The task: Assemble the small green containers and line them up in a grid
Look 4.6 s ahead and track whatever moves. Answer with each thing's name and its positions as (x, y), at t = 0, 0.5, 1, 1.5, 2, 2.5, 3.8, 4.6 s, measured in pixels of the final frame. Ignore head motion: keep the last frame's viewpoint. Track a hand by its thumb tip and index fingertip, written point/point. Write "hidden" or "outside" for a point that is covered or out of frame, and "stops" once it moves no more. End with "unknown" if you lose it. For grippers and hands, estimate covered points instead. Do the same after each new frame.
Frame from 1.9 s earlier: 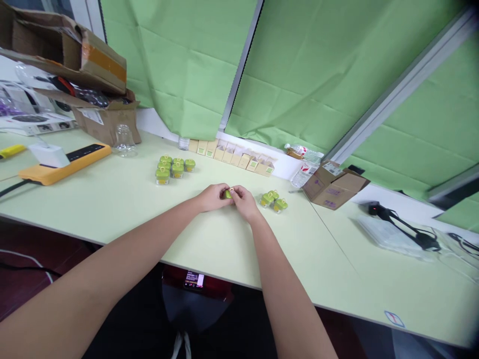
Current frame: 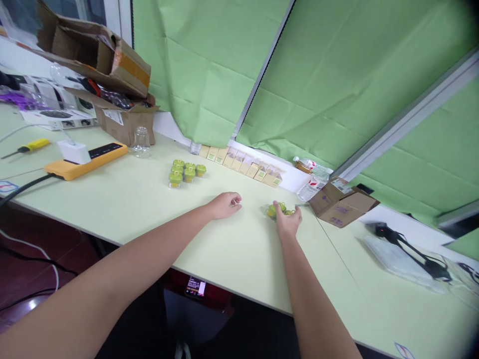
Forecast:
small green container: (175, 179) (175, 179) (175, 179) (175, 179) hidden hidden (194, 199) (220, 199)
small green container: (177, 171) (177, 171) (177, 171) (177, 171) hidden hidden (188, 188) hidden
small green container: (179, 164) (179, 164) (179, 164) (179, 164) hidden hidden (188, 179) hidden
left hand: (240, 206)/(241, 203) (241, 207)/(241, 204) (241, 207)/(241, 204) (237, 193)/(231, 193) (200, 169)/(197, 162) (194, 156)/(188, 152) (192, 181)/(190, 180) (212, 178)/(213, 179)

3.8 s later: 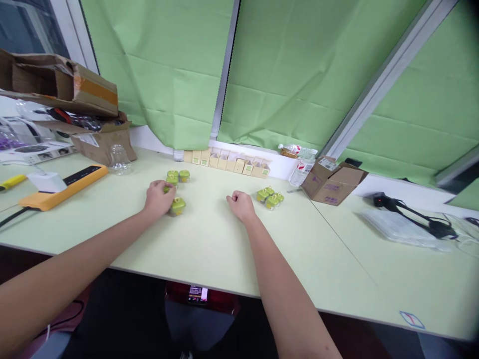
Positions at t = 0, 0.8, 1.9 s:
small green container: (178, 205) (203, 200) (243, 186)
small green container: (171, 196) hidden (183, 188)
small green container: (168, 187) hidden (182, 179)
left hand: (173, 188)/(172, 188) (194, 182)/(196, 183) (221, 203)/(218, 188)
right hand: (230, 198)/(235, 203) (200, 207)/(203, 196) (243, 183)/(243, 184)

